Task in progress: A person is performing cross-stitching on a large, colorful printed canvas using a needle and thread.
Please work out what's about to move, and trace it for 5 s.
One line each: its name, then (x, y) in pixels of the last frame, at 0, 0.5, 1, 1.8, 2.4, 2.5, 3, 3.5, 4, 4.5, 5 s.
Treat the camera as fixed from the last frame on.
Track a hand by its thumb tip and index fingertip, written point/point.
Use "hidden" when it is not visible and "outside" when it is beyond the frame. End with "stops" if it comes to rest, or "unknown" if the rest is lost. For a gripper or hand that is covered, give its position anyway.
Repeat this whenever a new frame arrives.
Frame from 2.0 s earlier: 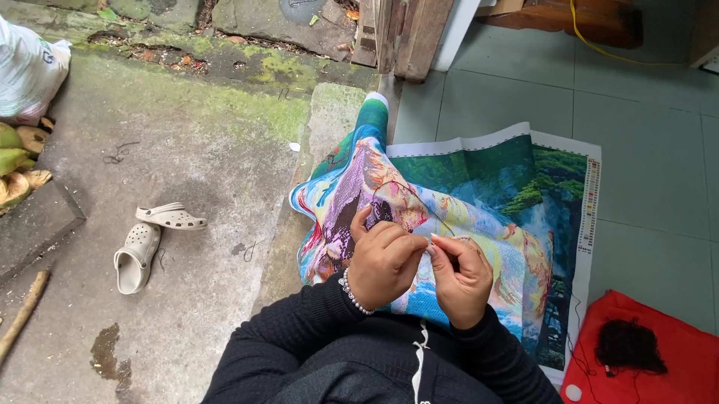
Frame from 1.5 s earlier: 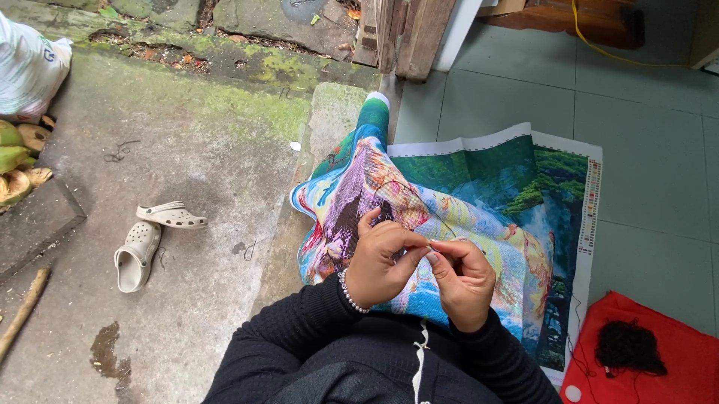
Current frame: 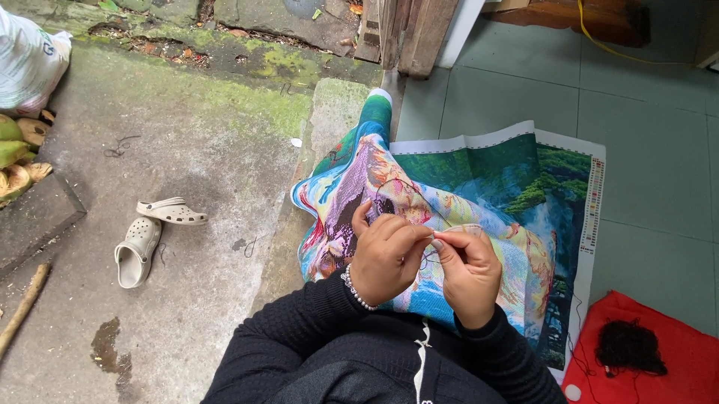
needle with black thread: (434, 237) (434, 245) (447, 249) (452, 267) (452, 272) (452, 272) (451, 275) (448, 276) (445, 276) (443, 270) (441, 267)
left hand: (429, 237)/(429, 235) (435, 247)/(437, 245) (435, 249)/(435, 251) (447, 269)/(448, 271) (449, 278)/(447, 279) (451, 278)/(448, 279) (450, 281)/(447, 280) (446, 283)/(445, 281) (443, 284)/(441, 283) (441, 274)/(438, 274) (439, 269)/(437, 268)
right hand: (435, 239)/(437, 236) (433, 245)/(434, 240) (466, 240)/(462, 242) (461, 264)/(456, 269) (461, 269)/(457, 271) (462, 268)/(457, 271) (460, 273)/(455, 274) (460, 275)/(454, 275) (455, 275)/(449, 276) (450, 269)/(446, 265) (448, 270)/(443, 262)

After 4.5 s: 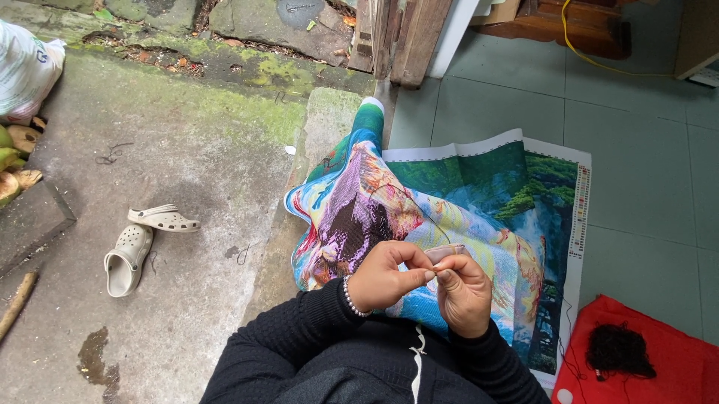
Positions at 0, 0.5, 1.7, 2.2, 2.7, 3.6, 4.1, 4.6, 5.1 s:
needle with black thread: (435, 270) (434, 268) (498, 278) (536, 312) (504, 290) (613, 221) (617, 210) (561, 207) (541, 200)
left hand: (433, 275)/(430, 275) (431, 270)/(429, 269) (426, 270)/(430, 268) (420, 266)/(425, 266) (424, 251)/(421, 257) (493, 248)/(500, 221) (568, 246)/(564, 226) (548, 212)/(540, 209) (494, 208)/(493, 189)
right hand: (442, 270)/(438, 266) (440, 270)/(435, 263) (638, 289)/(643, 294) unknown

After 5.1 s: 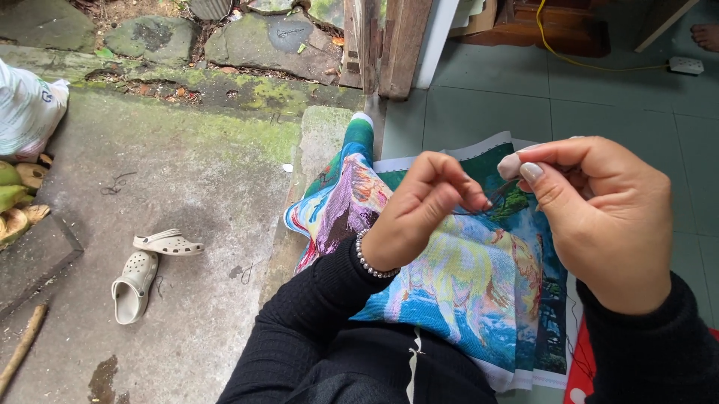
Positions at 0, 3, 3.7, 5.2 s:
colorful printed cross-stitch canvas: (444, 247) (427, 241) (426, 239) (415, 241)
needle with black thread: (506, 191) (533, 268) (380, 259) (458, 246)
left hand: (463, 202)/(463, 185) (340, 267)/(332, 267) (337, 235)/(343, 233) (385, 273)/(381, 259)
right hand: (522, 164)/(520, 157) (683, 258)/(668, 277) (365, 266)/(362, 264) (476, 232)/(475, 228)

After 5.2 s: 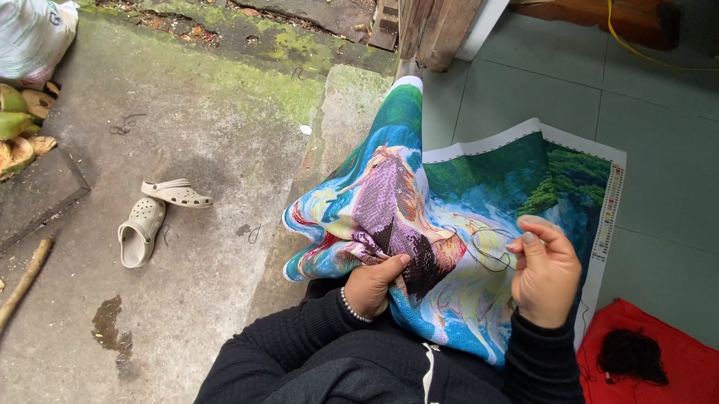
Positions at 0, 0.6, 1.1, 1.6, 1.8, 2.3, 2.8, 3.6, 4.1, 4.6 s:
needle with black thread: (500, 244) (434, 259) stops
right hand: (524, 232)/(523, 227) (430, 274)/(425, 264) (430, 273)/(425, 265) (432, 268)/(426, 265) (432, 264)/(425, 261) (433, 271)/(424, 263) (432, 268)/(425, 264) (432, 264)/(424, 261) stops

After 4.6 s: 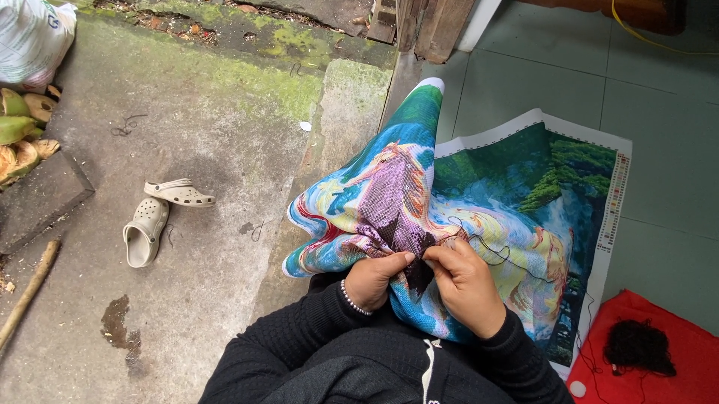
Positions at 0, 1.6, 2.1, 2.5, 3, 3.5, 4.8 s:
left hand: (411, 255)/(416, 249) (413, 244)/(409, 234) (411, 242)/(406, 231) (410, 249)/(407, 237) (411, 251)/(413, 246) stops

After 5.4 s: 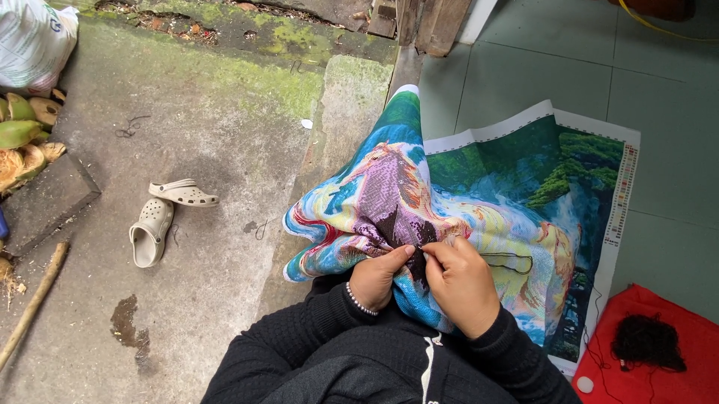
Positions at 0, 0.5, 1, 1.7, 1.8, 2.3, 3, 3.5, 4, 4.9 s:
left hand: (411, 250)/(413, 243) (410, 249)/(411, 242) (414, 251)/(410, 237) (408, 255)/(405, 244) (408, 256)/(405, 244) (412, 250)/(409, 239) (416, 255)/(412, 241) (417, 254)/(414, 239) (419, 255)/(416, 239) (410, 241)/(407, 230)

